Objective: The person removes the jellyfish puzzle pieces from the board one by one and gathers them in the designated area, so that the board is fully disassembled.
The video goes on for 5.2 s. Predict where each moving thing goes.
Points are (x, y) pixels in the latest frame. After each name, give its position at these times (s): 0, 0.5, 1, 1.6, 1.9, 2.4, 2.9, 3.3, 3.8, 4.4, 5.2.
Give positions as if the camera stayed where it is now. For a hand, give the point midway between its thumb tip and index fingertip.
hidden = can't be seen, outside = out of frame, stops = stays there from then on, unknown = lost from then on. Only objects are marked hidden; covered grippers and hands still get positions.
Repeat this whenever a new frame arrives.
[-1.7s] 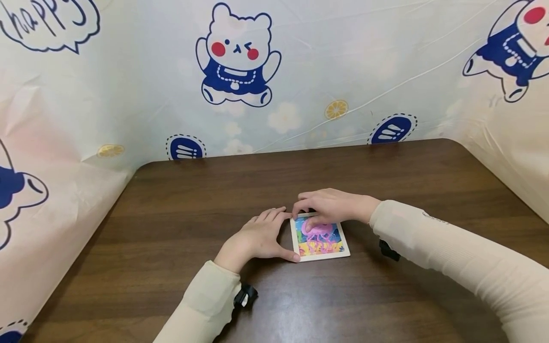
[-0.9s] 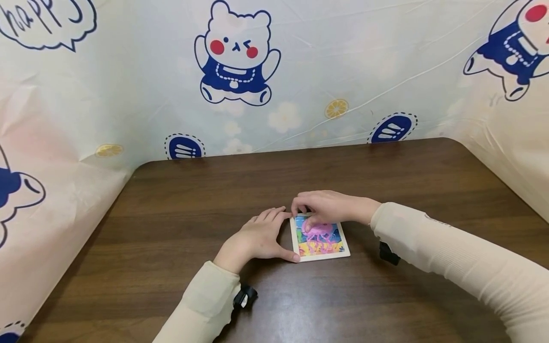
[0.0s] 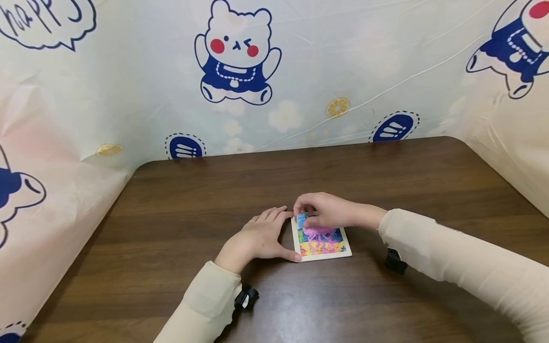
blue and pink corner puzzle piece: (303, 219) (305, 218) (315, 208) (330, 189) (336, 179) stops
right hand: (291, 222) (293, 219) (305, 208) (321, 188) (328, 177) (329, 171) (330, 172) (330, 173) (320, 180) (305, 210) (302, 225)

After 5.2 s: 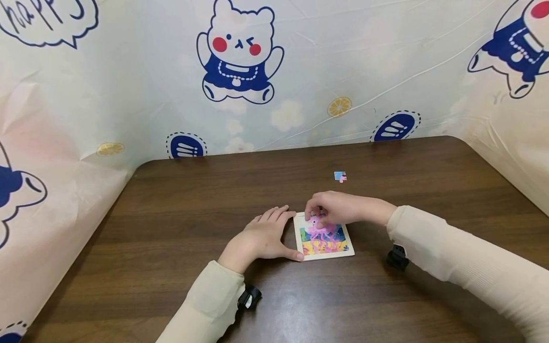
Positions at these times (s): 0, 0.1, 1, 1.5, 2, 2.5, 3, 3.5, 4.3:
pink edge puzzle piece: (317, 220) (317, 220) (316, 219) (317, 218) (318, 217) (326, 207) (343, 197) (358, 182) (358, 172)
right hand: (305, 224) (304, 224) (304, 222) (309, 221) (308, 218) (315, 211) (336, 198) (350, 182) (349, 172)

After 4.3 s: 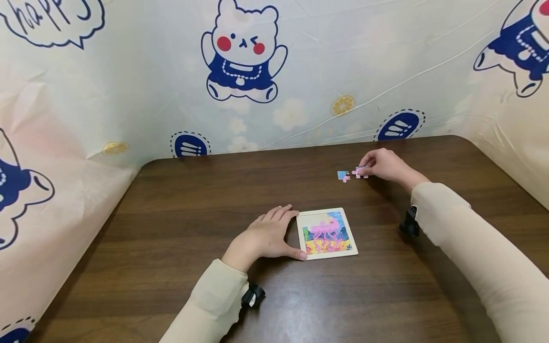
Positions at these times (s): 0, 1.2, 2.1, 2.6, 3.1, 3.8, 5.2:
right hand: (352, 171) (353, 171) (340, 188) (328, 205) (324, 220) (324, 226) (321, 218)

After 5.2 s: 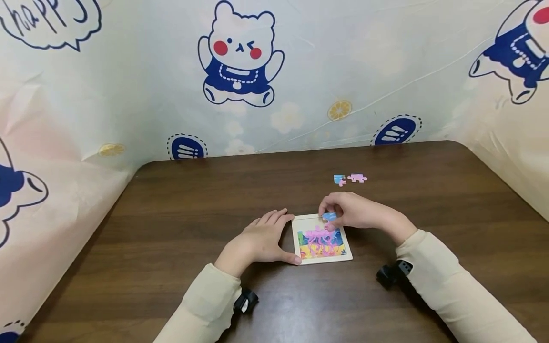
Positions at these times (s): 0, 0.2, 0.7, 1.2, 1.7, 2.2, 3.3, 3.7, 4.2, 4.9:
blue and pink corner puzzle piece: (330, 219) (330, 219) (334, 207) (349, 190) (360, 183) (373, 179) stops
right hand: (316, 223) (316, 222) (325, 209) (340, 190) (351, 184) (365, 179) (373, 180) stops

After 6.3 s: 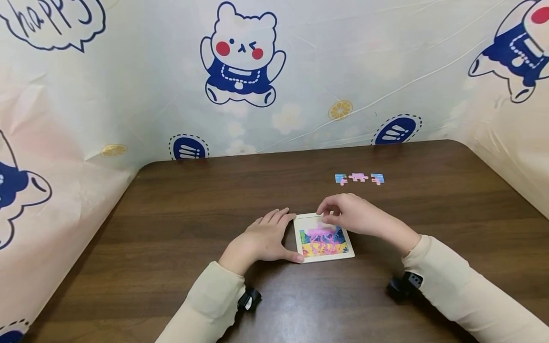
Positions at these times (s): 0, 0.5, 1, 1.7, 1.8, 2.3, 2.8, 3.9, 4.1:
right hand: (314, 219) (300, 232) (299, 235) stops

